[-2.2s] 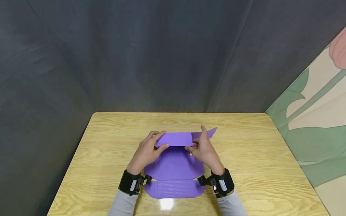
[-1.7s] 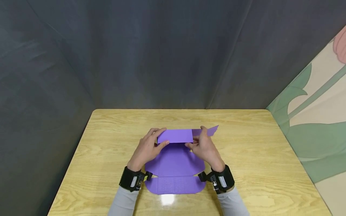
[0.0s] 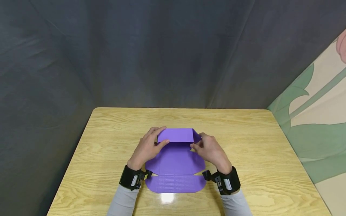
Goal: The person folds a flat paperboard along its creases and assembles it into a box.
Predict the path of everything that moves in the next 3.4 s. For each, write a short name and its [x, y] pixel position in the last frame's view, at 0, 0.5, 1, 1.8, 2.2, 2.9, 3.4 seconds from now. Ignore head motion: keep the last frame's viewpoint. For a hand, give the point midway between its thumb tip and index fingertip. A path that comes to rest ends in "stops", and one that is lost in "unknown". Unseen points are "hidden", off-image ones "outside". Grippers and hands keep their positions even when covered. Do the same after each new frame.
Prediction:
right hand: [198, 142] [205, 143] [202, 145] [199, 145] [197, 144] [196, 143] [191, 138]

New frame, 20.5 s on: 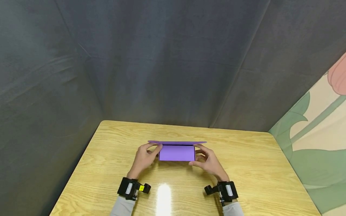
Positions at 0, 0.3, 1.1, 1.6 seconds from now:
left hand: [165, 146] [168, 151] [158, 140] [158, 139]
right hand: [194, 154] [197, 153] [208, 145] [211, 142]

